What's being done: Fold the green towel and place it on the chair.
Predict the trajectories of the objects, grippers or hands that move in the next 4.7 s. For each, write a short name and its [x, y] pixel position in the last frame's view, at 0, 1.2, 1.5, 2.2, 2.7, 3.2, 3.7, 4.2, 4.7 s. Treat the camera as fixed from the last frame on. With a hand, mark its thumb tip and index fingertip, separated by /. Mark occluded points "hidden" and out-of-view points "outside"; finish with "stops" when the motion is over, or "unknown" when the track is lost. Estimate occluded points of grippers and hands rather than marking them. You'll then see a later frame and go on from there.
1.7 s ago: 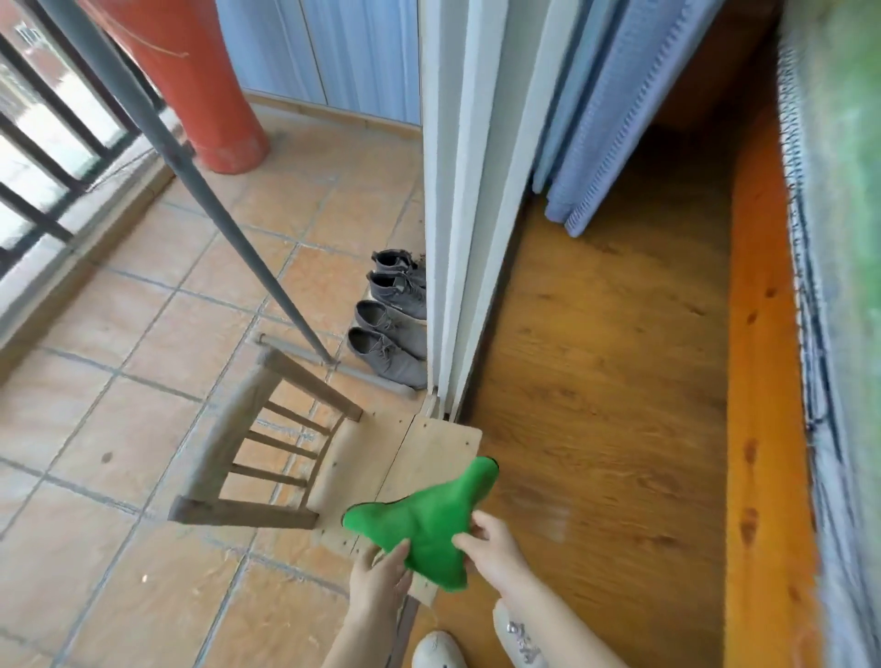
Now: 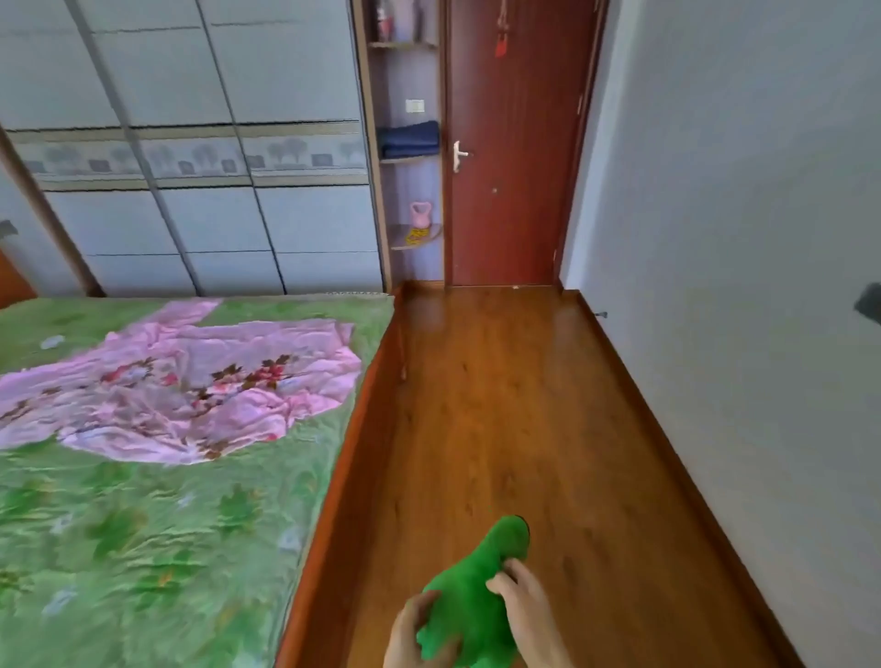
green towel with black trim: [476, 590] [559, 319] [574, 302] [593, 316] [647, 380] [683, 476] [647, 526] [641, 530] [639, 534]
left hand: [471, 631]/[446, 595] [554, 332]/[554, 320] [555, 312]/[564, 303] [569, 325]/[581, 321] [617, 372]/[621, 374] [654, 440]/[655, 445] [642, 481]/[642, 487] [635, 516]/[652, 522] [628, 531]/[648, 533]
right hand: [483, 588]/[476, 590] [570, 308]/[570, 308] [584, 291]/[582, 291] [608, 305]/[604, 306] [662, 375]/[659, 376] [692, 484]/[698, 488] [628, 518]/[634, 523] [631, 540]/[647, 545] [622, 533]/[637, 543]

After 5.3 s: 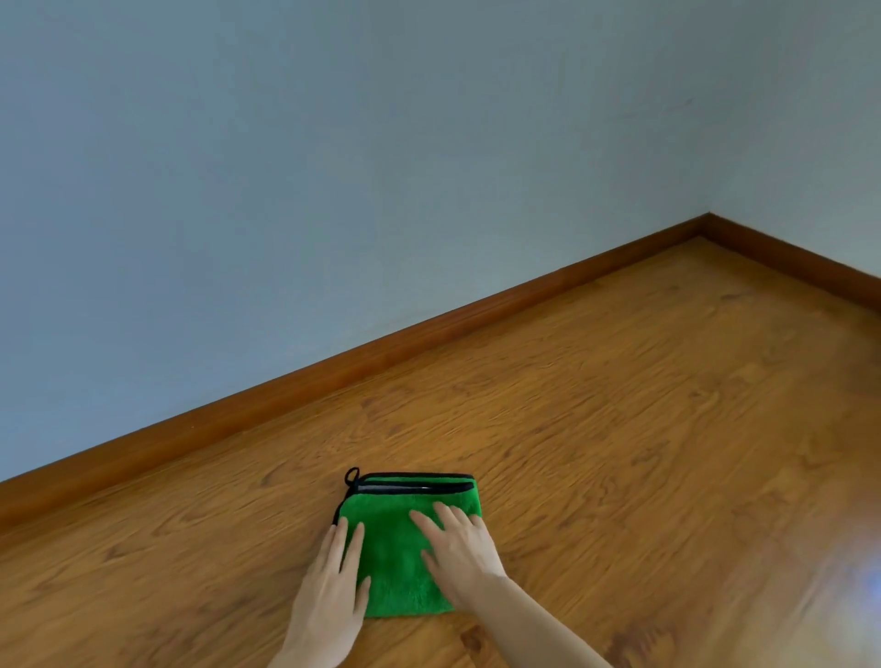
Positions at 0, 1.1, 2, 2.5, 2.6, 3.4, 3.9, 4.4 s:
green towel with black trim: [406, 541] [401, 423] [415, 545] [420, 648] [420, 649] [539, 572] [555, 611] [332, 630]
left hand: [378, 573]/[362, 523] [384, 428]/[368, 418] [391, 564]/[375, 531] outside/[378, 625] outside/[377, 626] [524, 613]/[513, 550] outside/[500, 633] outside/[280, 650]
right hand: [421, 545]/[413, 498] [394, 433]/[397, 405] [411, 563]/[413, 524] outside/[412, 636] outside/[412, 622] [532, 603]/[540, 552] [543, 646]/[555, 591] outside/[320, 617]

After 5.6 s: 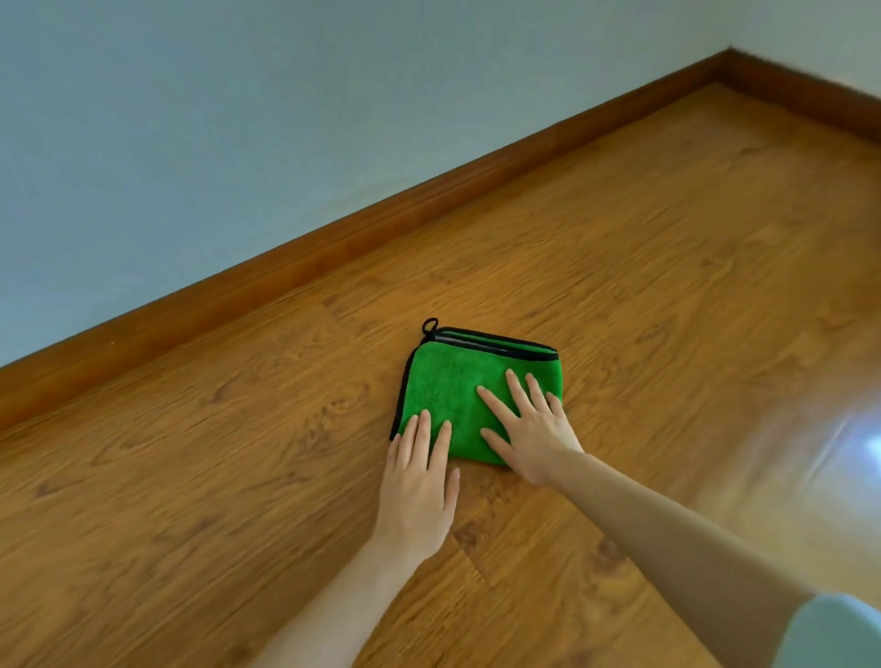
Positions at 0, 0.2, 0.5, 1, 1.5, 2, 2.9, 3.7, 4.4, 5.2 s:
green towel with black trim: [478, 394] [515, 447] [471, 521] [267, 605] [264, 473] [308, 358] [580, 289] [569, 421] [558, 515] [657, 462]
left hand: [455, 467]/[442, 433] [469, 524]/[462, 494] [424, 663]/[421, 598] outside/[224, 642] [268, 495]/[228, 444] [312, 371]/[289, 328] [584, 300]/[567, 266] [587, 450]/[550, 389] [561, 562]/[537, 489] [674, 488]/[640, 440]
right hand: [481, 424]/[481, 378] [517, 475]/[522, 464] [482, 560]/[484, 542] outside/[239, 621] [272, 525]/[256, 475] [315, 393]/[302, 356] [577, 318]/[580, 287] [567, 456]/[565, 431] [554, 620]/[582, 494] [681, 517]/[681, 447]

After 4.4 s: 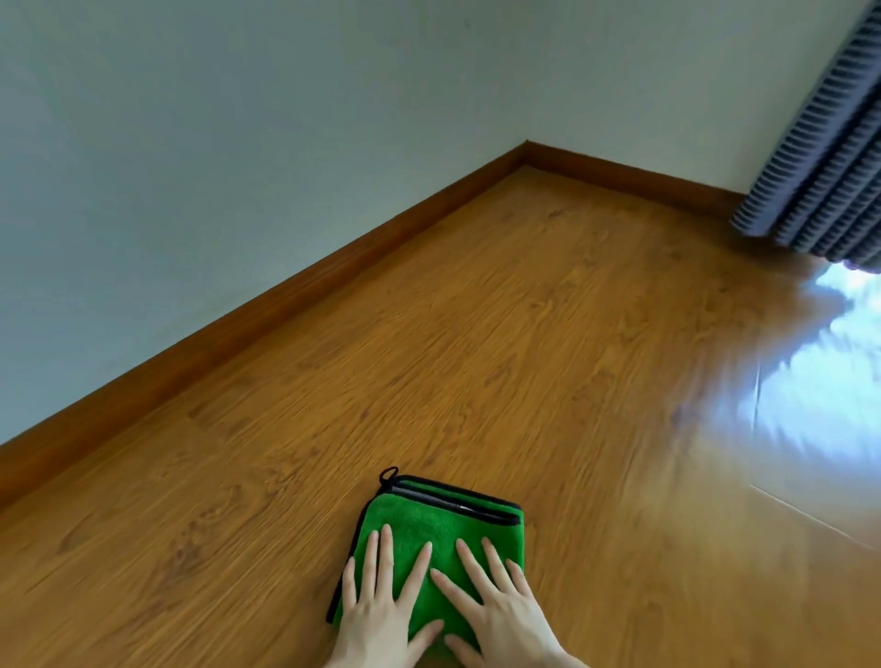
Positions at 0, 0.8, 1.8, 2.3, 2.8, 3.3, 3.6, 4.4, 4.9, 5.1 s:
green towel with black trim: [432, 562] [508, 486] [493, 413] [494, 406] [463, 469] [432, 481] [442, 467] [488, 340] [484, 328] [480, 339]
left hand: [441, 607]/[418, 542] [524, 505]/[500, 471] [460, 453]/[456, 407] [429, 402]/[424, 392] [378, 460]/[334, 432] [410, 495]/[390, 449] [430, 485]/[407, 468] [478, 343]/[457, 323] [477, 334]/[458, 313] [473, 356]/[449, 333]
right hand: [435, 667]/[447, 534] [528, 530]/[519, 469] [545, 399]/[568, 380] [496, 435]/[490, 421] [443, 570]/[420, 554] [464, 478]/[449, 434] [458, 492]/[451, 447] [494, 349]/[492, 326] [491, 336]/[492, 314] [490, 355]/[491, 330]

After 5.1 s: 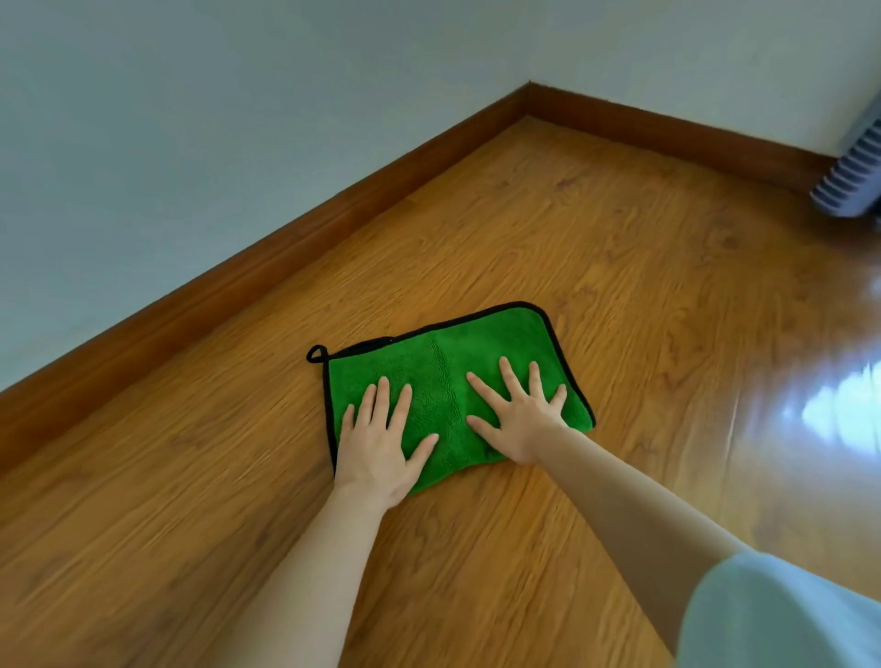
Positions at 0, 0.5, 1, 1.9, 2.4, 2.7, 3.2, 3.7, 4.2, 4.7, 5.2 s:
green towel with black trim: [452, 391] [394, 660] outside outside outside outside outside [579, 664] [612, 435] [625, 378] [597, 505]
left hand: [436, 430]/[405, 380] outside/[334, 606] outside outside outside outside outside outside/[482, 647] [566, 473]/[545, 426] [581, 414]/[566, 371] [556, 584]/[534, 505]
right hand: [466, 415]/[469, 370] outside/[421, 600] outside outside outside outside outside/[510, 640] outside/[615, 629] [617, 495]/[637, 431] [628, 427]/[649, 377] [608, 579]/[623, 496]

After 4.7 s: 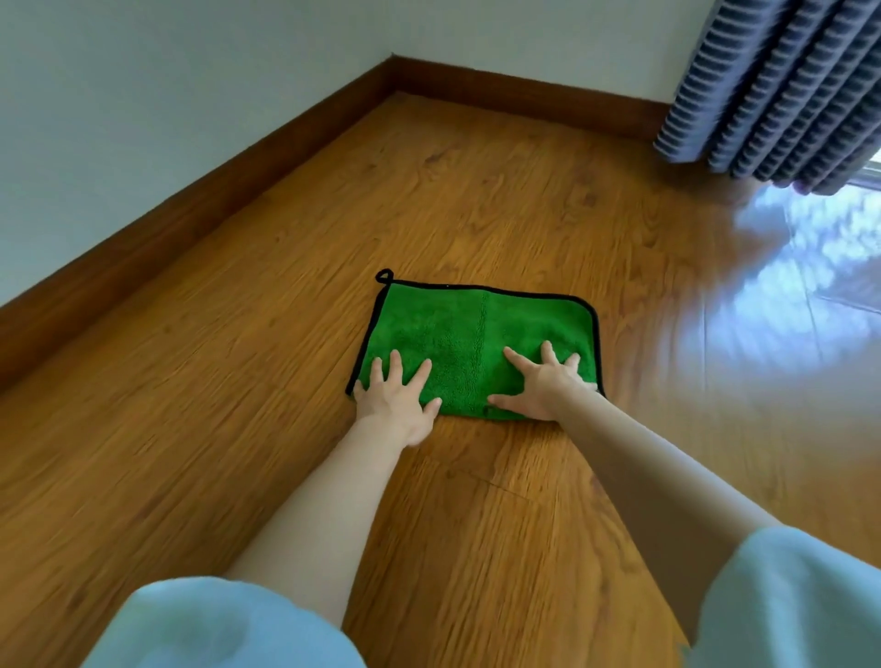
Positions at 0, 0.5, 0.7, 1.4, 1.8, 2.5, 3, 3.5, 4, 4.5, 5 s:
green towel with black trim: [479, 351] [442, 486] [384, 595] [144, 591] [214, 387] [256, 323] [255, 520] outside outside outside outside
left hand: [438, 395]/[425, 353] [399, 574]/[381, 498] outside/[314, 626] outside/[77, 621] [185, 445]/[173, 402] [248, 368]/[234, 329] [230, 608]/[216, 529] outside outside unknown
right hand: [484, 399]/[507, 345] [458, 555]/[476, 469] outside/[422, 563] outside/[195, 556] [220, 438]/[248, 373] [267, 372]/[279, 324] [267, 616]/[279, 518] outside outside outside outside

